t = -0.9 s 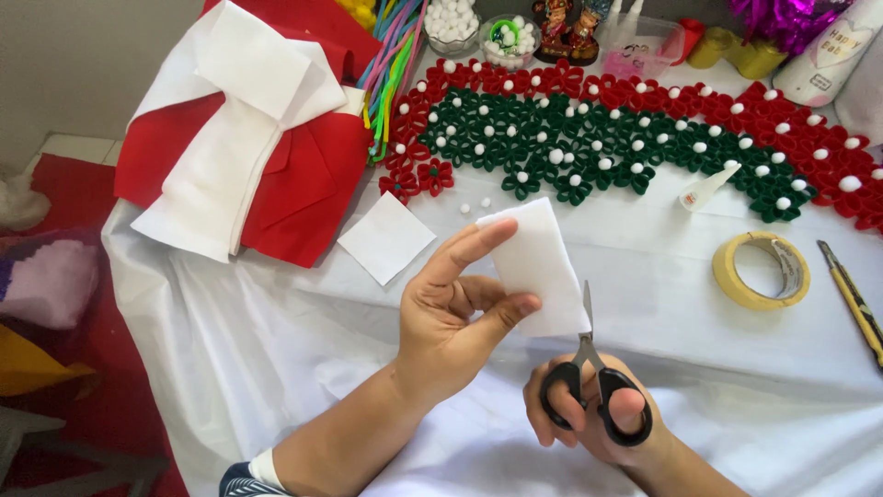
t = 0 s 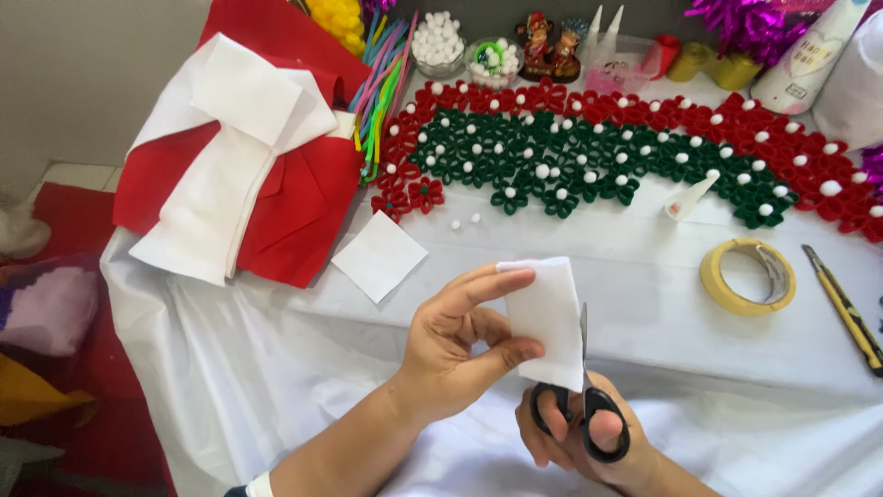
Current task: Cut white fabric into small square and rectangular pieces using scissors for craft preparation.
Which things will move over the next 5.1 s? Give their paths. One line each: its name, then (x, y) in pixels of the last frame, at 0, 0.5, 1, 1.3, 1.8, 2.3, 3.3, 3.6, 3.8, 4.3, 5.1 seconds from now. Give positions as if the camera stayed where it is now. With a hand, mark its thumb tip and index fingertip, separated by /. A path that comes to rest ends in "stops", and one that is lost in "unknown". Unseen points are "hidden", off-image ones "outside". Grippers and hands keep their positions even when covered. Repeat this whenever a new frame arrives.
black-handled scissors: (584, 389) (588, 386) (595, 383) (656, 364) (641, 285) (601, 270) stops
white fabric piece: (546, 320) (551, 343) (557, 355) (550, 354) (517, 279) (513, 320) (522, 317) (516, 317) (516, 313) (516, 316) (524, 305)
white fabric rectangle: hidden hidden hidden hidden hidden (516, 299) (420, 281) stops
left hand: (535, 359)/(527, 281) (533, 378)/(538, 304) (535, 386)/(546, 320) (528, 382)/(537, 316) (507, 292)/(510, 255) (506, 306)/(496, 269) (496, 304)/(500, 271) (483, 311)/(500, 300) (486, 322)/(499, 302) (508, 326)/(510, 299) (496, 313)/(491, 269)
right hand: (617, 416)/(561, 430) (641, 426)/(559, 431) (643, 427)/(569, 415) (672, 406)/(621, 409) (650, 314)/(656, 307) (533, 315)/(544, 278) (547, 330)/(562, 300) (551, 334)/(550, 319) (557, 341)/(551, 328) (544, 333)/(563, 294) (563, 320)/(589, 292)

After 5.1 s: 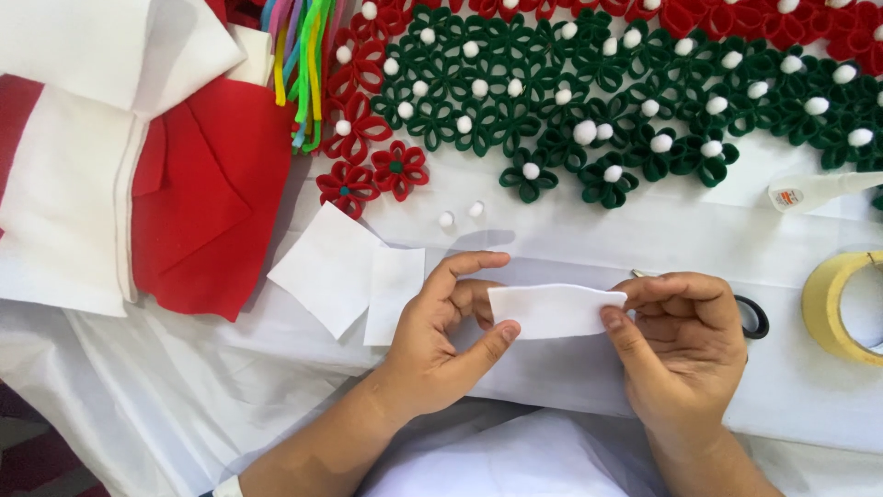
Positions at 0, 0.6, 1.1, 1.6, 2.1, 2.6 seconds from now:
white fabric piece: (555, 311) (547, 350) (538, 367) (538, 367) (540, 367) (527, 322)
left hand: (513, 334)/(505, 262) (529, 354)/(535, 300) (530, 360)/(532, 338) (531, 354)/(533, 335) (531, 351)/(536, 330) (500, 312)/(492, 319)
right hand: (608, 323)/(654, 288) (571, 350)/(601, 308) (568, 365)/(576, 331) (564, 365)/(591, 321) (561, 358)/(580, 322) (593, 334)/(611, 295)

